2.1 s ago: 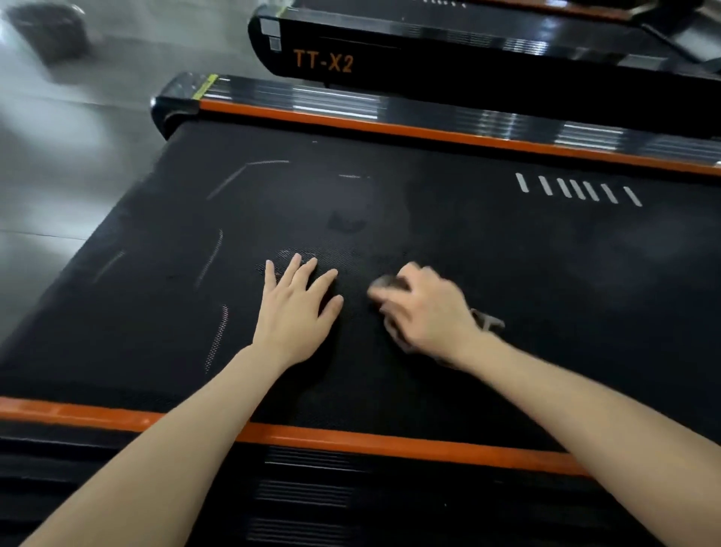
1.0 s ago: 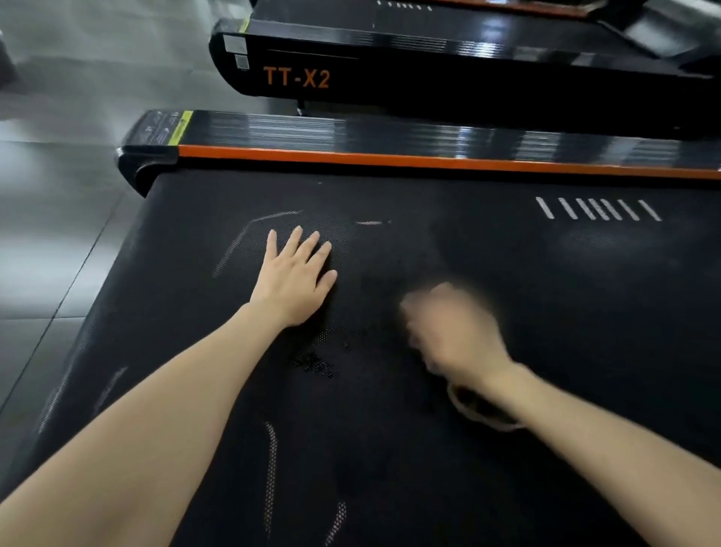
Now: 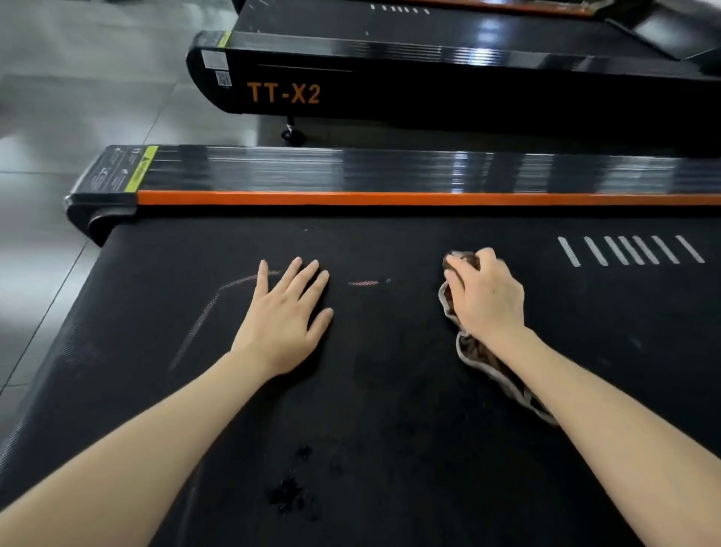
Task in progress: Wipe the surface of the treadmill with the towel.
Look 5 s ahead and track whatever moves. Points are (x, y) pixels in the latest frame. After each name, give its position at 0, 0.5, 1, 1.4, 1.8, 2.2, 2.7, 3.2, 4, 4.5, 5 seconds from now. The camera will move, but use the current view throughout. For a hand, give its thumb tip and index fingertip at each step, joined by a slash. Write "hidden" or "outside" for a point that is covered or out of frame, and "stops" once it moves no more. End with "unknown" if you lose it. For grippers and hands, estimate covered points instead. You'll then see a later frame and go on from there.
brown towel with pale trim: (473, 342) (450, 377) (435, 326) (387, 292) (420, 368) (413, 413) (407, 408) (405, 519) (419, 503) outside outside
left hand: (332, 306)/(324, 267) (330, 306)/(324, 269) (330, 305)/(326, 270) (331, 305)/(326, 272) (327, 306)/(324, 269) (328, 305)/(324, 267) (329, 306)/(325, 266) (325, 303)/(323, 265) (177, 526)/(187, 449) outside/(207, 477) outside/(206, 480)
right hand: (451, 268)/(453, 255) (402, 306)/(400, 291) (398, 267)/(404, 249) (360, 226)/(372, 220) (370, 306)/(366, 297) (366, 346)/(359, 332) (362, 334)/(353, 325) (357, 427)/(347, 402) (401, 407)/(399, 389) outside/(418, 519) outside

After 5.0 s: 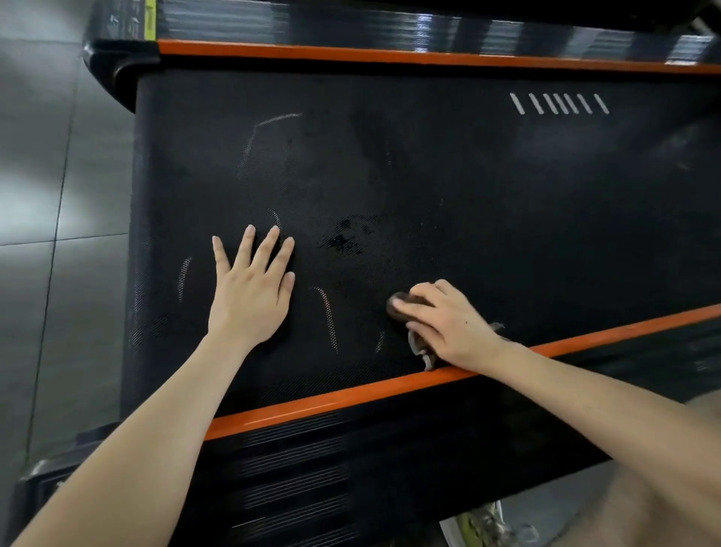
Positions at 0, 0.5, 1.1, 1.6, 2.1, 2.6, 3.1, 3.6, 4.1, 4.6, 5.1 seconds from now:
brown towel with pale trim: (416, 327) (383, 346) (358, 344) (378, 336) (387, 294) (352, 261) (361, 220) (351, 206) (353, 153) (374, 150) (350, 135)
left hand: (292, 272)/(285, 244) (290, 270)/(285, 241) (289, 271)/(282, 243) (256, 269)/(242, 237) (256, 249)/(238, 222) (217, 177)/(205, 151) (216, 153)/(202, 127) (215, 156)/(202, 129) (214, 131)/(211, 111) stops
right hand: (407, 318)/(395, 300) (374, 349)/(358, 343) (345, 353)/(329, 348) (329, 305)/(315, 301) (347, 247)/(337, 238) (330, 202)/(329, 197) (357, 154)/(361, 156) (344, 141)/(347, 141) (362, 91)/(367, 95) (384, 89)/(389, 92) (358, 77)/(364, 82)

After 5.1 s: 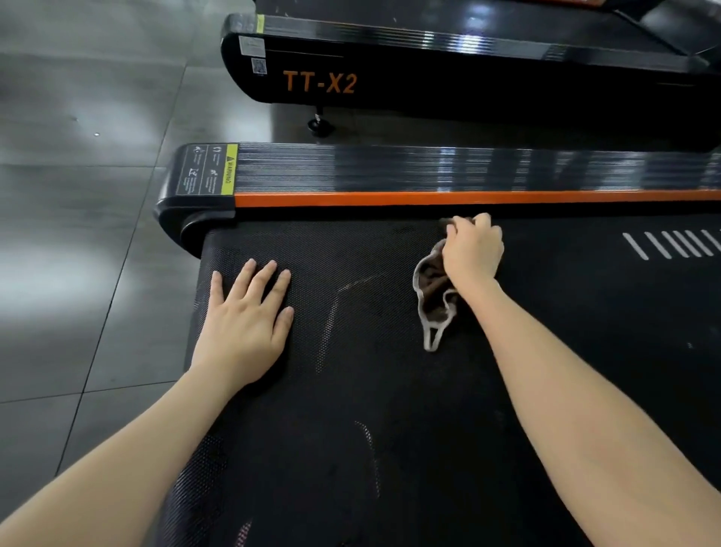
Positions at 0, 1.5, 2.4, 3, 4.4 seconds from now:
brown towel with pale trim: (437, 282) (348, 368) (360, 357) (442, 427) outside
left hand: (291, 305)/(283, 273) (289, 300)/(285, 264) (286, 300)/(283, 265) (224, 454)/(217, 402) (146, 514)/(175, 456)
right hand: (453, 223)/(455, 225) (331, 286)/(329, 279) (342, 345)/(347, 324) (434, 416)/(438, 391) outside

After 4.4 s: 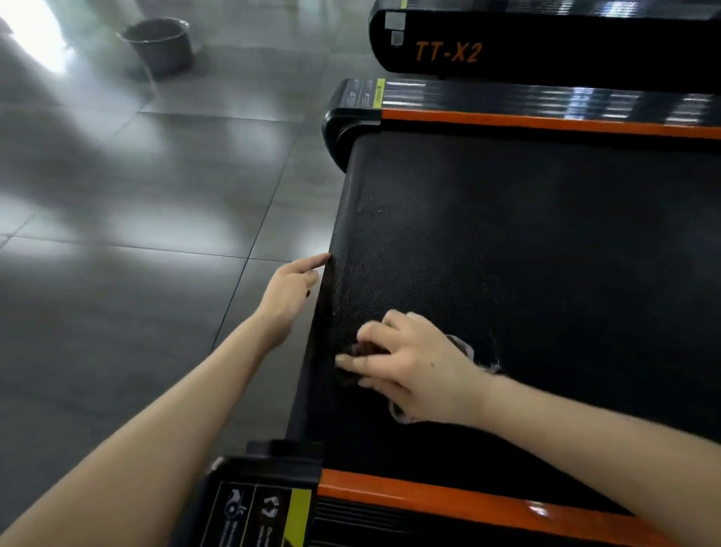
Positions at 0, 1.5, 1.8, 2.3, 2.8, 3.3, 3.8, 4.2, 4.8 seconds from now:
brown towel with pale trim: (377, 367) (422, 227) (424, 230) (446, 189) (429, 180) (386, 182) (373, 235) (370, 332) (374, 346)
left hand: (314, 281)/(333, 255) (349, 195)/(344, 182) (359, 166)/(353, 165) (361, 164)/(351, 159) (361, 164)/(353, 159) (341, 157)/(361, 170) (305, 178)/(343, 201) (271, 206)/(304, 230) (378, 376)/(389, 344)
right hand: (357, 380)/(338, 363) (406, 207)/(411, 199) (405, 195)/(404, 186) (437, 141)/(441, 138) (423, 130)/(426, 128) (364, 156)/(366, 158) (342, 194)/(347, 201) (281, 343)/(287, 344) (418, 275)/(427, 261)

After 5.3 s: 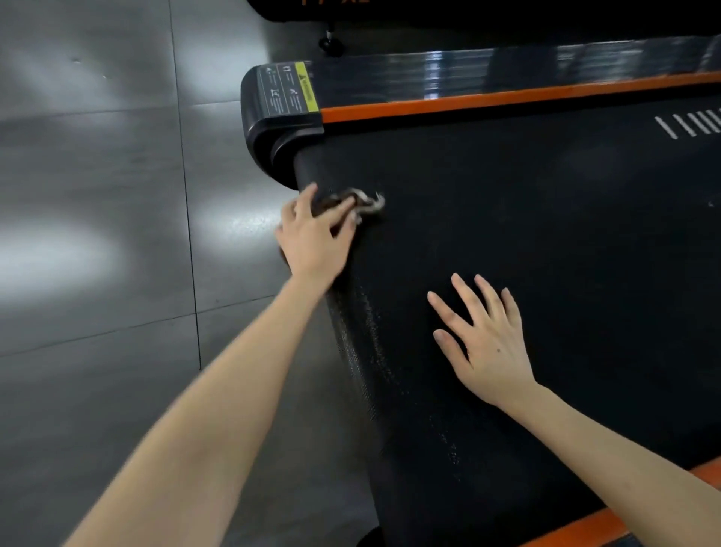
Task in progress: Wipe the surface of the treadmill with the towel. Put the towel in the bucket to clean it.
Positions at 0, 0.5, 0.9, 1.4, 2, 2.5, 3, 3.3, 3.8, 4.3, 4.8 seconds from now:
brown towel with pale trim: (338, 211) (338, 230) (374, 376) (289, 309) hidden hidden hidden hidden hidden outside outside
left hand: (351, 210)/(347, 202) (343, 242)/(338, 226) (378, 390)/(379, 361) (292, 317)/(288, 283) unknown
right hand: (437, 322)/(432, 293) (436, 325)/(431, 294) (435, 327)/(431, 294) (422, 310)/(434, 280) unknown

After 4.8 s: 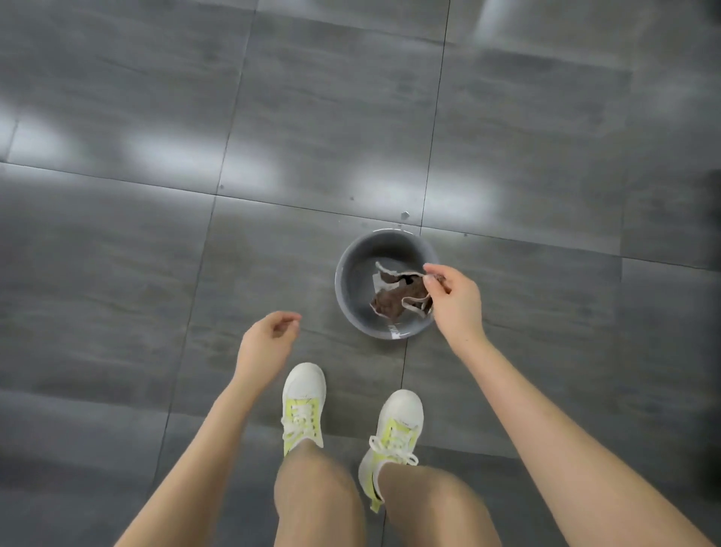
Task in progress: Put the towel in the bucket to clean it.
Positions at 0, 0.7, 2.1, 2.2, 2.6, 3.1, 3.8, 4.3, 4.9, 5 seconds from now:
brown towel with pale trim: (400, 297) (396, 281) (386, 280) (386, 280) (381, 278) (386, 285) stops
left hand: (294, 323)/(303, 320) (371, 254)/(378, 251) (379, 256)/(383, 276) (380, 256)/(384, 275) (377, 257)/(379, 256) (378, 249)/(391, 253) (389, 267)/(393, 248) (398, 260)/(402, 271) (387, 259)/(388, 281) (386, 260)/(387, 282)
right hand: (429, 279)/(422, 268) (376, 300)/(380, 268) (393, 277)/(386, 285) (392, 276)/(385, 284) (379, 287)/(392, 264) (386, 292)/(385, 273) (403, 267)/(392, 263) (406, 269)/(389, 268) (403, 272)/(392, 282) (402, 271)/(391, 283)

